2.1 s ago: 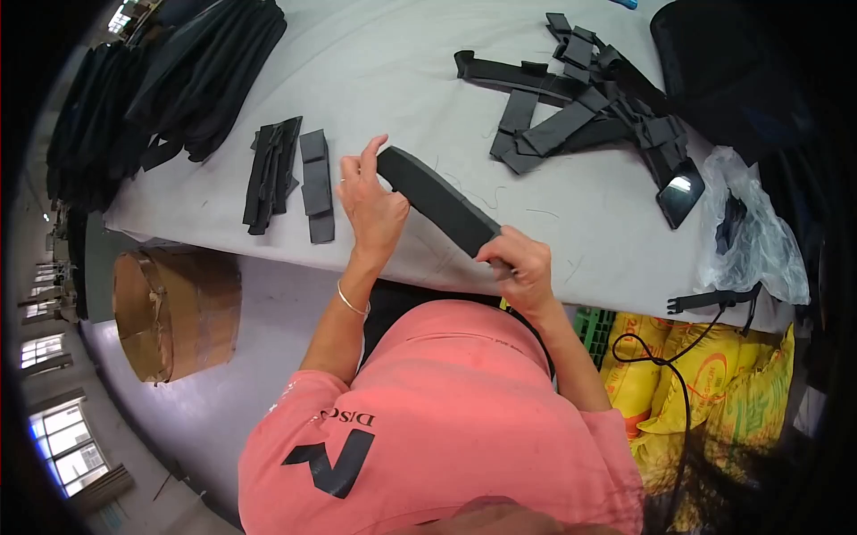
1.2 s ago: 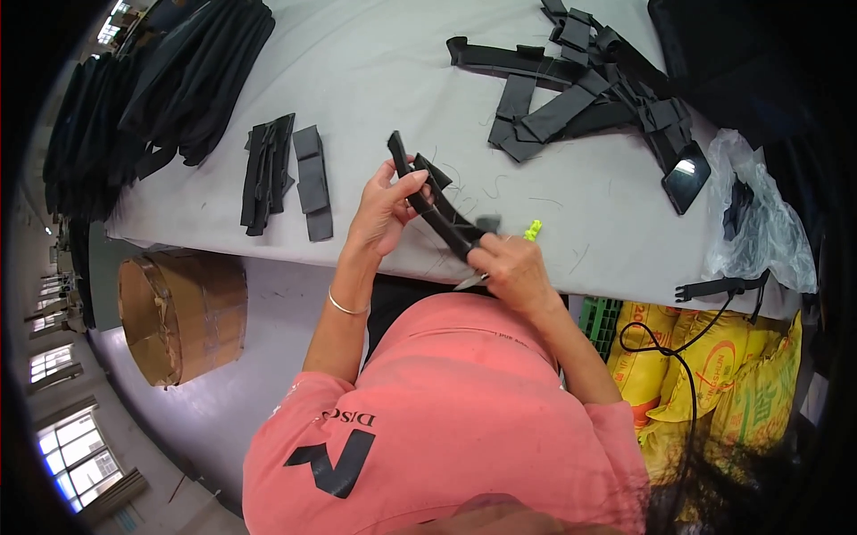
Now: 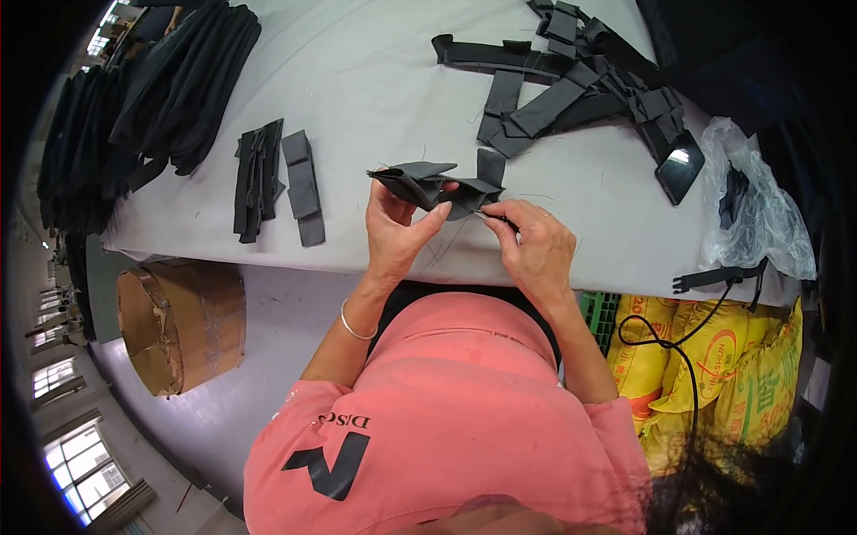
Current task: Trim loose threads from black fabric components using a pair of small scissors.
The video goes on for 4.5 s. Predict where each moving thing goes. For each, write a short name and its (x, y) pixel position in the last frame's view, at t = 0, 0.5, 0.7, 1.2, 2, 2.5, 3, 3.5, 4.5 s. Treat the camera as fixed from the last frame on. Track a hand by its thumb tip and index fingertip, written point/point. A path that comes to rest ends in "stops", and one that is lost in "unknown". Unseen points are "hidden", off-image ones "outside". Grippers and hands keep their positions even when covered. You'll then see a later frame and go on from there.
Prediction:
black fabric strap piece: (431, 189) (435, 190) (436, 191) (436, 189) (442, 218) (449, 240) (454, 251) (452, 256) (462, 241)
small scissors with yellow ribbon: (498, 218) (473, 200) (470, 196) (467, 198) (508, 205) (480, 190) (507, 171) (477, 248) (485, 220)
left hand: (445, 207)/(422, 174) (453, 219)/(422, 182) (454, 221)/(417, 198) (460, 216)/(432, 182) (432, 191)/(430, 168) (457, 207)/(457, 184) (469, 228)/(470, 199) (446, 220)/(452, 197) (469, 234)/(461, 175)
right hand: (493, 218)/(492, 210) (474, 206)/(477, 199) (473, 202)/(477, 201) (476, 200)/(479, 201) (498, 206)/(494, 195) (477, 194)/(474, 177) (496, 176)/(495, 163) (481, 242)/(466, 230) (478, 221)/(478, 211)

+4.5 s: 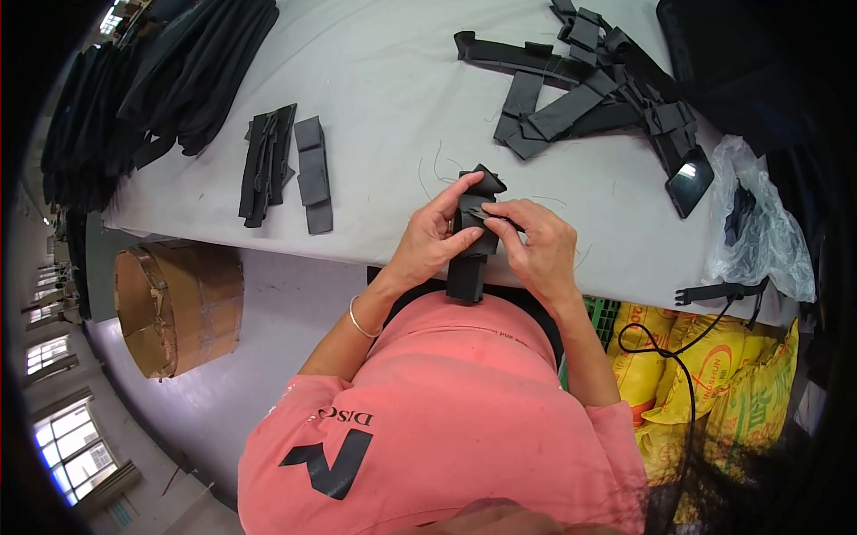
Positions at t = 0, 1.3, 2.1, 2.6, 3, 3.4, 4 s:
black fabric strap piece: (473, 238) (461, 237) (465, 237) (465, 237) (481, 233) (498, 225) (472, 239)
small scissors with yellow ribbon: (498, 219) (516, 223) (517, 222) (522, 223) (534, 202) (556, 177) (512, 233)
left hand: (481, 232)/(476, 173) (467, 223)/(465, 189) (471, 229)/(473, 192) (471, 230)/(473, 194) (489, 246)/(490, 207) (481, 221)/(487, 208) (477, 193)/(476, 211)
right hand: (490, 220)/(492, 210) (506, 227)/(506, 215) (505, 224)/(503, 214) (504, 226)/(507, 211) (516, 199)/(516, 198) (534, 173)/(539, 176) (514, 231)/(498, 213)

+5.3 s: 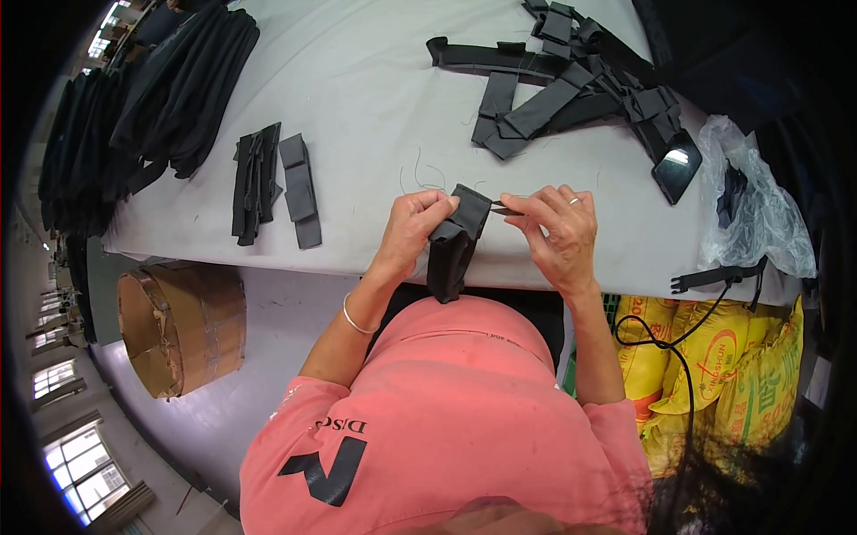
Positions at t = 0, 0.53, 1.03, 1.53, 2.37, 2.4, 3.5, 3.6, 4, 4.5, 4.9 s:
black fabric strap piece: (455, 242) (454, 243) (462, 152) (462, 185) (463, 193) (465, 192) (456, 178) (458, 179) (464, 183) (469, 182) (474, 185)
small scissors with yellow ribbon: (510, 210) (504, 211) (560, 179) (512, 218) (507, 199) (508, 199) (507, 217) (511, 207) (499, 201) (497, 199) (479, 204)
left hand: (453, 199)/(454, 219) (454, 202)/(458, 223) (454, 202)/(453, 157) (463, 214)/(458, 198) (468, 218)/(463, 190) (469, 219)/(463, 186) (459, 204)/(455, 188) (459, 206)/(455, 189) (460, 207)/(460, 191) (467, 213)/(468, 197) (469, 217)/(471, 205)
right hand: (509, 217)/(506, 198) (506, 217)/(499, 203) (542, 187)/(546, 160) (493, 222)/(496, 206) (491, 201)/(492, 188) (490, 201)/(491, 186) (486, 225)/(482, 209) (496, 212)/(493, 197) (495, 203)/(496, 191) (489, 202)/(490, 190) (479, 206)/(480, 195)

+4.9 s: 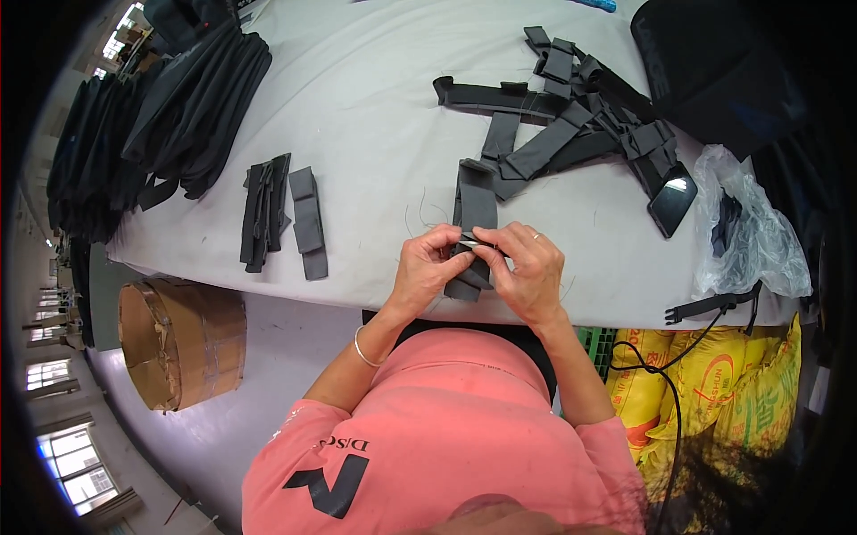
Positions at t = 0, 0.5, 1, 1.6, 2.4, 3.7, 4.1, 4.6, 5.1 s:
black fabric strap piece: (475, 225) (480, 227) (479, 234) (494, 248) (467, 246) stops
small scissors with yellow ribbon: (479, 243) (481, 247) (530, 224) (518, 243) (511, 254) (486, 265) (510, 262) (507, 269) (499, 271)
left hand: (470, 256)/(472, 243) (469, 260)/(473, 248) (467, 264)/(471, 252) (490, 279)/(489, 254) (476, 239)/(464, 213) (470, 248)/(466, 220) stops
right hand: (480, 245)/(481, 235) (483, 249)/(484, 236) (520, 224)/(518, 213) (497, 246)/(503, 217) (496, 253)/(502, 224) (486, 270)/(485, 256) (501, 270)/(506, 251) (505, 276)/(510, 263) (500, 276)/(503, 268)

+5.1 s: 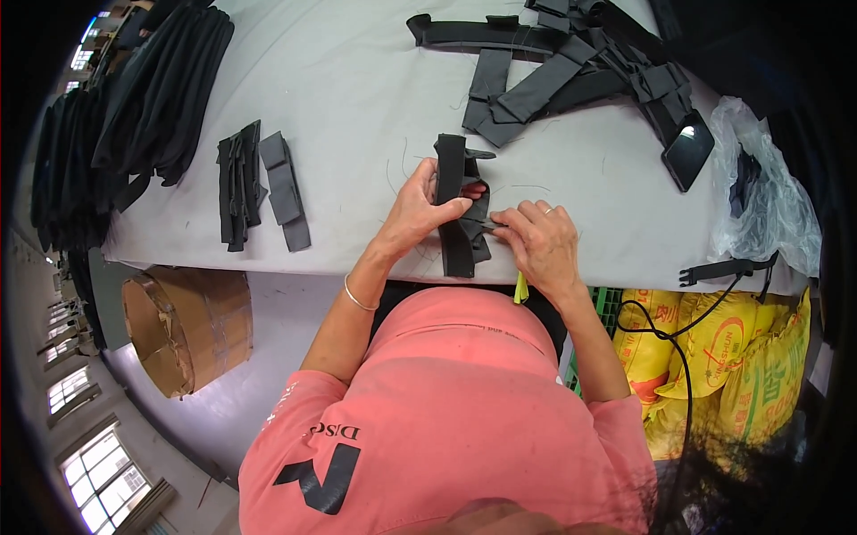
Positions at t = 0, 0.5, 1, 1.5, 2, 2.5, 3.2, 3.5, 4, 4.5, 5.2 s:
black fabric strap piece: (455, 207) (453, 207) (451, 210) (451, 208) (402, 203) (305, 173) (264, 170) stops
small scissors with yellow ribbon: (497, 225) (491, 219) (475, 223) (474, 216) (559, 176) (552, 179) (577, 164) (573, 168) (564, 171) (556, 164) (509, 63)
black fabric strap piece: (541, 84) (541, 84) (541, 84) (541, 84) (541, 84) (541, 84) (541, 84) (541, 84) (529, 66) (419, 120) (435, 128)
left hand: (466, 202)/(457, 175) (463, 203)/(456, 174) (459, 207)/(451, 176) (459, 205)/(453, 175) (398, 190)/(413, 176) (304, 161)/(294, 134) (514, 343)/(530, 334) (505, 99)/(507, 82) (533, 77)/(535, 78) (413, 111)/(427, 95) (438, 131)/(446, 118)
right hand: (498, 231)/(501, 221) (494, 227)/(496, 217) (474, 227)/(478, 222) (476, 217)/(478, 214) (550, 178)/(549, 164) (546, 181)/(547, 166) (574, 170)/(576, 155) (567, 169)/(569, 155) (555, 170)/(557, 157) (544, 165)/(549, 152) (510, 68)/(508, 52)

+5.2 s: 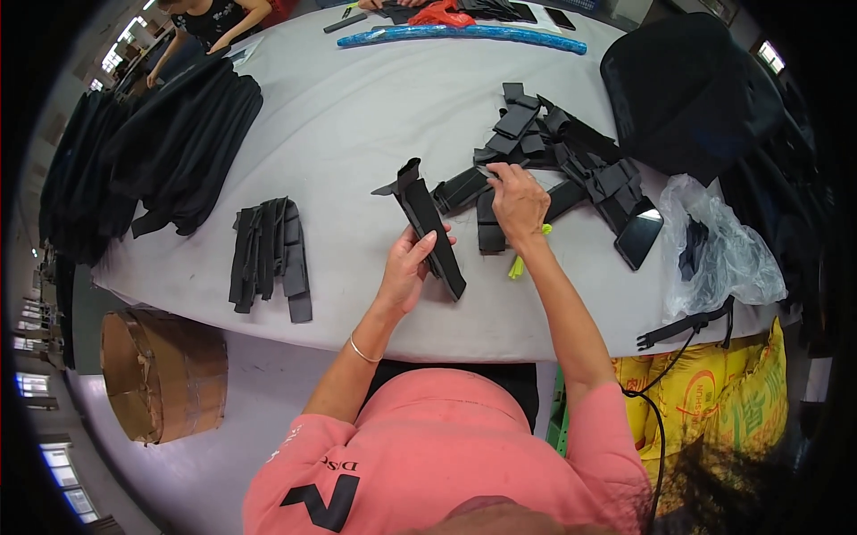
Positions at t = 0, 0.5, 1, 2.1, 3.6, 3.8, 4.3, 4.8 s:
small scissors with yellow ribbon: (490, 175) (490, 223) (483, 222) (486, 246) (466, 250) (469, 252) (443, 295) (439, 297)
black fabric strap piece: (430, 230) (422, 227) (418, 227) (408, 235) (430, 261) (432, 264) (420, 254) (422, 256)
left hand: (432, 232)/(437, 222) (423, 228)/(428, 215) (415, 225)/(425, 221) (381, 224)/(415, 219) (405, 243)/(437, 250) (406, 247)/(438, 256) (398, 236)/(425, 241) (403, 240)/(430, 252)
right hand: (490, 179)/(490, 166) (491, 227)/(490, 212) (483, 228)/(482, 220) (484, 251)/(483, 239) (463, 255)/(465, 243) (467, 253)/(467, 244) (444, 298)/(441, 288) (441, 298)/(440, 289)

